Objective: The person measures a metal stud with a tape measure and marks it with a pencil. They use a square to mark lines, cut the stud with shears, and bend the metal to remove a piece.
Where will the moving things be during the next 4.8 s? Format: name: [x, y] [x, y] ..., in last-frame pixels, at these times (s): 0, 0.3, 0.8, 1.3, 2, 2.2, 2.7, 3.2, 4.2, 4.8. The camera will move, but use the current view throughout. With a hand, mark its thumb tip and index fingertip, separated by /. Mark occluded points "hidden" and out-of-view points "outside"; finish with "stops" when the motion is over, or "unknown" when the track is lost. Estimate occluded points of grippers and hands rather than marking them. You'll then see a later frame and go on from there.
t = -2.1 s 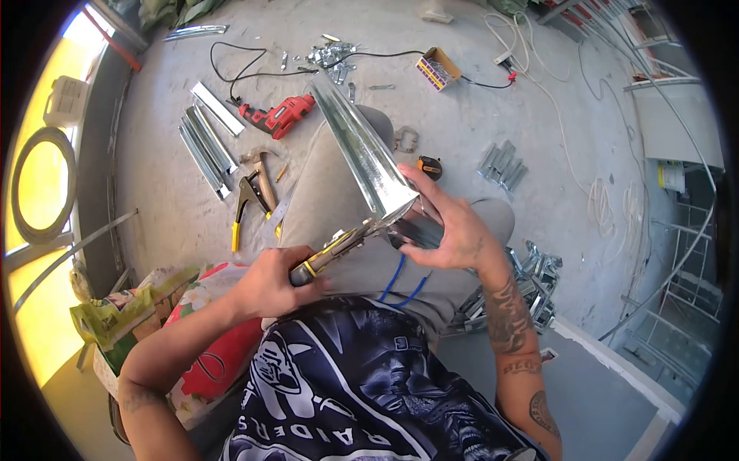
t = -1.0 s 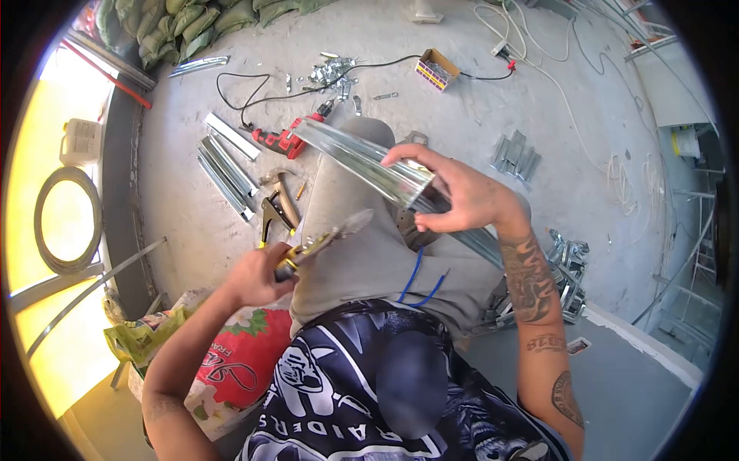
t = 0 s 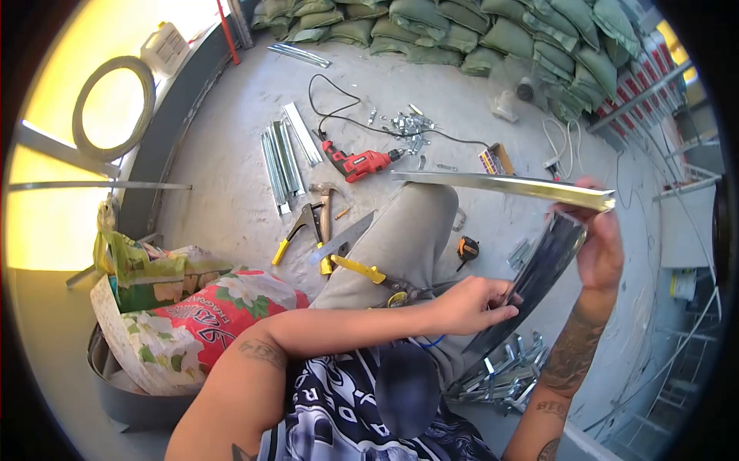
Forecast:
long metal stud: [508, 186] [590, 188] [610, 299] [428, 248] [437, 268] stops
medium metal stud section: [533, 282] [298, 85] [275, 152] [290, 153] [290, 153] [290, 153] [290, 153] [290, 153] [290, 153] hidden
orange and black tape measure: [468, 248] [468, 248] [468, 248] [468, 248] [465, 245] [464, 248] [551, 249] [537, 331] [524, 334] [512, 342]
short orange pencil: [343, 212] [343, 212] [343, 212] [343, 212] hidden hidden hidden hidden [419, 197] [369, 156]
left hand: [513, 310]/[514, 296] [297, 80]/[307, 82] [274, 134]/[264, 145] [312, 210]/[310, 219] [343, 217]/[341, 211] [340, 219]/[339, 218] [324, 152]/[329, 149] [421, 251]/[441, 244] [432, 219]/[437, 209] [386, 167]/[385, 158]
right hand: [602, 212]/[576, 179] [666, 223]/[652, 197] [665, 257]/[637, 250] [400, 198]/[407, 184] [461, 259]/[468, 239] [459, 251]/[459, 242] [565, 250]/[557, 232] [550, 334]/[552, 304] [512, 335]/[529, 315] [512, 335]/[514, 335]

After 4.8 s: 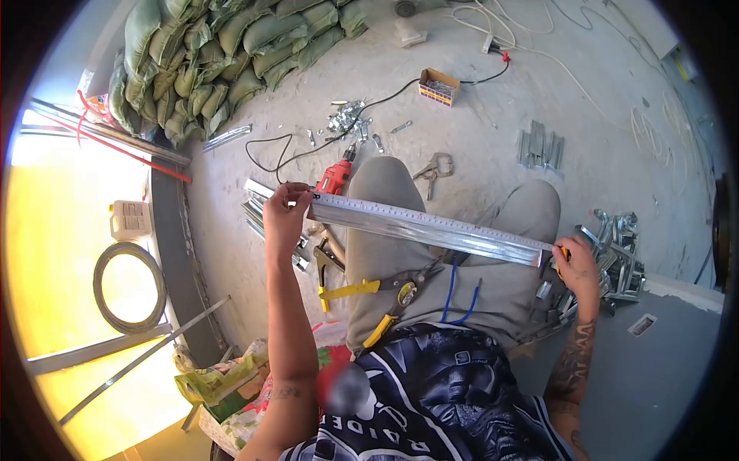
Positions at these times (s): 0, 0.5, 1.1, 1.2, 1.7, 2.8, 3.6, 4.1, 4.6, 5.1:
orange and black tape measure: [560, 256] [565, 256] [562, 258] [563, 258] [560, 258] [558, 255] [574, 236] [478, 144] [459, 169] [443, 189]
steel try square: [347, 254] [347, 254] [347, 254] [347, 254] [347, 254] [347, 254] [347, 254] [347, 254] [365, 238] [363, 279]
short orange pencil: [289, 198] [297, 196] [500, 242] [506, 243] [502, 250] [512, 252] [491, 286] [241, 213] hidden hidden
left hand: [308, 196]/[304, 187] [297, 197]/[297, 190] [479, 240]/[479, 236] [488, 242]/[487, 236] [484, 242]/[486, 239] [488, 247]/[490, 243] [445, 279]/[454, 273] [260, 227]/[255, 215] [356, 259]/[351, 254] [368, 263]/[365, 256]
right hand: [555, 249]/[559, 247] [558, 250]/[562, 249] [559, 251]/[562, 250] [559, 252]/[563, 250] [556, 252]/[560, 252] [552, 251]/[554, 250] [555, 216]/[569, 193] [452, 144]/[469, 139] [435, 196]/[430, 181] [429, 224]/[442, 216]

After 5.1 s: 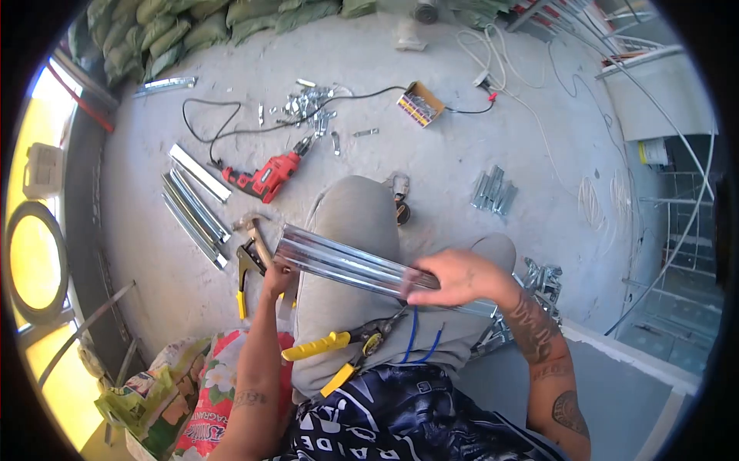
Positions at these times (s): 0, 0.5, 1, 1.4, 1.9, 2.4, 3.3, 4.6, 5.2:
long metal stud: [387, 275] [510, 220] [411, 269] [404, 256] [400, 242] [402, 242] [403, 240] [398, 234] [394, 230]
steel try square: [289, 288] [265, 253] [197, 244] [307, 255] [343, 248] [360, 264] [356, 264] [362, 256] [280, 232]
short orange pencil: hidden hidden hidden hidden [312, 258] [330, 275] [363, 208] [349, 257] [303, 239]
left hand: [296, 271]/[292, 262] [265, 269]/[262, 262] [204, 279]/[201, 266] [292, 301]/[295, 287] [333, 262]/[334, 259] [354, 282]/[351, 278] [362, 210]/[361, 203] [362, 270]/[361, 264] [280, 242]/[278, 239]
right hand: [417, 279]/[424, 268] [555, 244]/[549, 231] [438, 301]/[420, 289] [415, 291]/[414, 271] [399, 265]/[411, 242] [395, 261]/[395, 228] [395, 260]/[390, 229] [392, 262]/[388, 233] [384, 262]/[398, 224]

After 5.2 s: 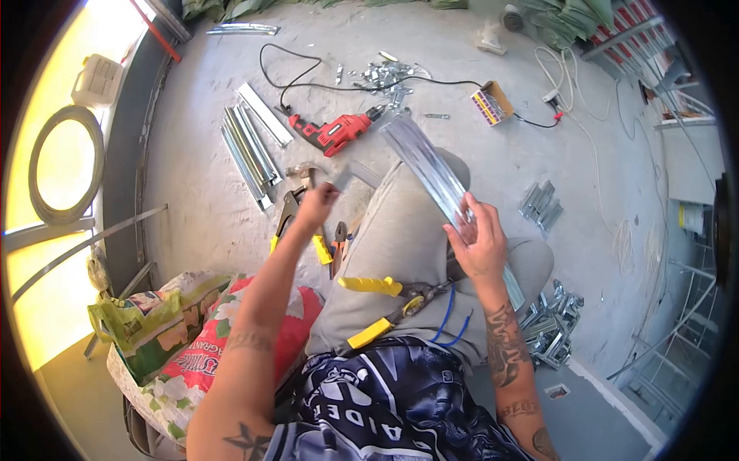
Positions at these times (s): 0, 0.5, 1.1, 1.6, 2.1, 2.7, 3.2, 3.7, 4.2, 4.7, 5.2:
yellow-handled tin snips: [405, 300] [405, 300] [394, 296] [373, 291] [473, 245] [474, 252] [469, 254] [453, 249] [456, 242] [514, 178] [476, 166]
long metal stud: [456, 205] [450, 189] [578, 213] [636, 246] [638, 259] [604, 250] [601, 249] [582, 238] [581, 233] [664, 192] [641, 93]
steel try square: [339, 184] [347, 210] hidden hidden hidden hidden hidden hidden hidden hidden hidden
short orange pencil: [362, 195] [339, 189] [339, 189] hidden hidden hidden hidden hidden hidden hidden hidden
left hand: [337, 194]/[335, 191] [327, 167]/[318, 157] [380, 335]/[396, 269] [350, 335]/[369, 269] [458, 313]/[484, 259] [460, 321]/[492, 250] [455, 312]/[483, 258] [462, 293]/[455, 262] [458, 276]/[448, 266] [534, 301]/[532, 246] [517, 265]/[521, 196]
right hand: [446, 228]/[470, 193] [444, 221]/[464, 191] [560, 219]/[576, 204] [630, 253]/[635, 223] [634, 269]/[632, 254] [592, 264]/[602, 248] [590, 265]/[601, 247] [569, 263]/[586, 235] [578, 259]/[580, 241] [610, 243]/[602, 246] [581, 232]/[577, 194]

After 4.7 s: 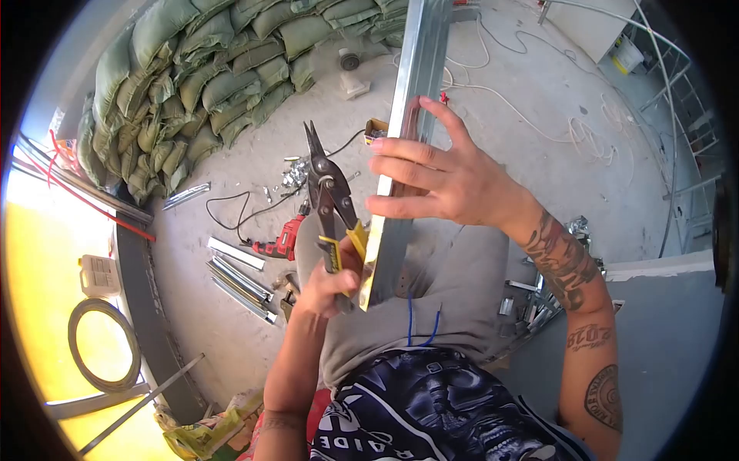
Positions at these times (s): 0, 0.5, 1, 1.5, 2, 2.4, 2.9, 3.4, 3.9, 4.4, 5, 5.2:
yellow-handled tin snips: [333, 207] [315, 218] [370, 259] [379, 264] [380, 263] [376, 259] [376, 254] [370, 253] [305, 281] [311, 261] [339, 330] [341, 329]
long metal stud: [413, 104] [330, 77] [278, 182] [281, 192] [280, 184] [286, 171] [290, 163] [308, 144] [314, 169] [340, 261] [354, 238] [352, 241]
short metal stud piece: hidden hidden hidden hidden hidden hidden hidden hidden [419, 250] [373, 286] [399, 272] [397, 279]
left hand: [355, 277]/[380, 237] [371, 258]/[344, 214] [382, 302]/[353, 248] [391, 309]/[367, 248] [385, 306]/[368, 247] [379, 296]/[369, 267] [380, 283]/[366, 282] [378, 277]/[360, 285] [281, 325]/[279, 267] [303, 307]/[296, 259] [318, 377]/[326, 335] [321, 375]/[329, 337]
right hand: [409, 187]/[377, 204] [374, 205]/[371, 180] [408, 208]/[414, 182] [407, 220]/[412, 182] [410, 218]/[412, 173] [399, 220]/[415, 187] [400, 218]/[418, 190] [405, 223]/[418, 192] [386, 256]/[383, 234] [377, 317]/[357, 297] [398, 291]/[364, 229] [398, 298]/[361, 241]

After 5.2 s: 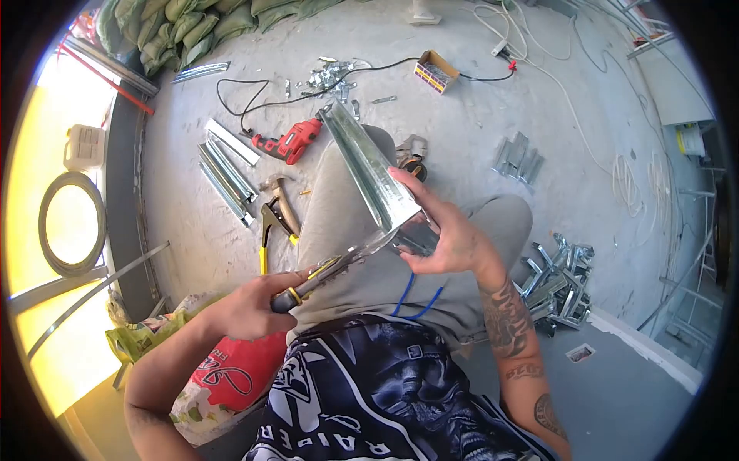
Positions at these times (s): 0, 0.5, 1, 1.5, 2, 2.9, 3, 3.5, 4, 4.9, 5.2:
yellow-handled tin snips: [327, 271] [334, 276] [333, 272] [333, 271] [336, 272] [262, 194] [255, 196] [186, 167] [244, 158] [239, 205] [214, 242]
long metal stud: [369, 167] [369, 172] [363, 176] [365, 175] [359, 184] [324, 206] [315, 204] [215, 163] hidden hidden hidden
short metal stud piece: [417, 236] [414, 237] [408, 247] [406, 246] [406, 249] [344, 282] [334, 281] [452, 224] [471, 163] [555, 152] [516, 151]
left hand: [286, 321]/[309, 274] [311, 316]/[303, 302] [318, 308]/[300, 297] [313, 306]/[304, 291] [322, 306]/[313, 290] [295, 208]/[295, 206] [290, 209]/[291, 206] [206, 165]/[209, 170] [261, 175]/[266, 168] [267, 226]/[234, 212] [244, 252]/[211, 248]
right hand: [408, 259]/[391, 174] [409, 255]/[387, 170] [402, 271]/[379, 191] [397, 264]/[381, 181] [401, 265]/[379, 184] [366, 287]/[314, 260] [356, 285]/[303, 260] [454, 220]/[449, 174] [489, 143]/[480, 135] [562, 146]/[564, 142] [517, 141]/[523, 140]

